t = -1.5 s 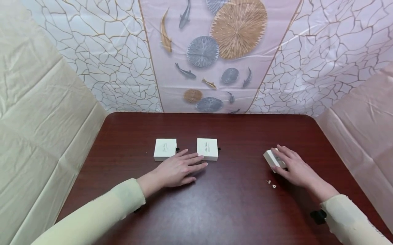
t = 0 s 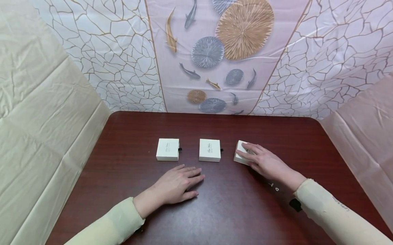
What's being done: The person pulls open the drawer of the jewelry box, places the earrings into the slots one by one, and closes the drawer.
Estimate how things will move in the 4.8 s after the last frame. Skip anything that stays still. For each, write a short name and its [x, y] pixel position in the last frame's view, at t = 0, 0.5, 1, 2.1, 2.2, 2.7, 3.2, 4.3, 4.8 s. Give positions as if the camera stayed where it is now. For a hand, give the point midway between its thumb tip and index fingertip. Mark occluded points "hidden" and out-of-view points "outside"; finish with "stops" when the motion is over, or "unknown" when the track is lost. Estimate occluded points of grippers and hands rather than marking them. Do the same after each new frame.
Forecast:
right hand: [246, 157] [244, 159] [248, 157] [257, 153] [259, 153] [264, 154] [265, 153] [263, 153] [261, 153]

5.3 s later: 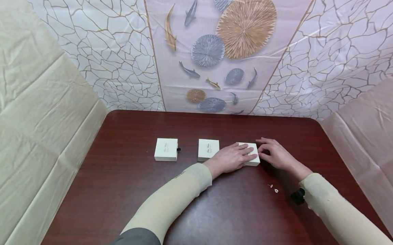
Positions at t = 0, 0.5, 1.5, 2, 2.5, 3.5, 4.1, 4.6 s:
right hand: [261, 154] [262, 154] [266, 155] [272, 156] [274, 156] [283, 176] [279, 187] [272, 187]

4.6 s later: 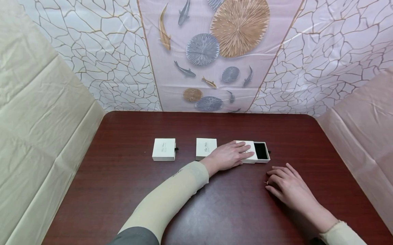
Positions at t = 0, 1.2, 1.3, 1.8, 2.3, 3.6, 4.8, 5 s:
small white stud earring: [267, 183] hidden hidden hidden hidden hidden [264, 150] [262, 148]
right hand: [270, 184] [266, 178] [266, 178] [267, 180] [265, 180] [269, 181] [267, 149] [265, 147]

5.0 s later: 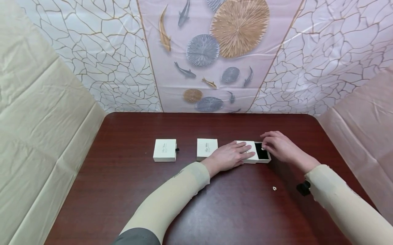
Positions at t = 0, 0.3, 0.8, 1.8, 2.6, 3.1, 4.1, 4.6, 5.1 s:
right hand: [266, 147] [264, 147] [264, 148] [265, 145] [276, 159] [281, 172] [277, 190] [275, 188] [267, 186]

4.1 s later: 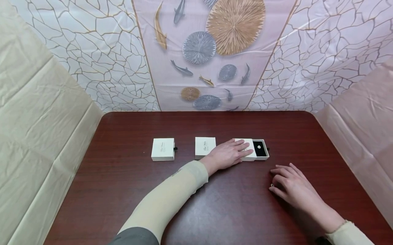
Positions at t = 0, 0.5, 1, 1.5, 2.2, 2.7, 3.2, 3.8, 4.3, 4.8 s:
small white stud earring: [272, 185] hidden hidden hidden [262, 182] [262, 182] [264, 183] [263, 186] [265, 186] [266, 185]
right hand: [275, 187] [274, 185] [265, 183] [265, 182] [265, 180] [265, 180] [267, 180] [267, 183] [268, 184] [269, 181]

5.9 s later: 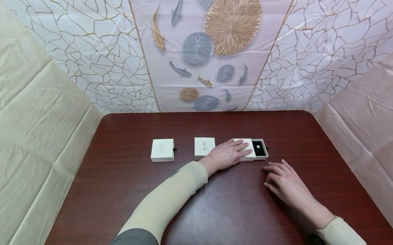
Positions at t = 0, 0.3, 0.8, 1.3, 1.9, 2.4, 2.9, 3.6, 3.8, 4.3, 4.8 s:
small white stud earring: hidden hidden hidden [266, 158] [264, 152] [262, 151] stops
right hand: [270, 183] [268, 182] [271, 172] [271, 158] [268, 152] [265, 150] [264, 151] [264, 150] [264, 150] [268, 144] [269, 148]

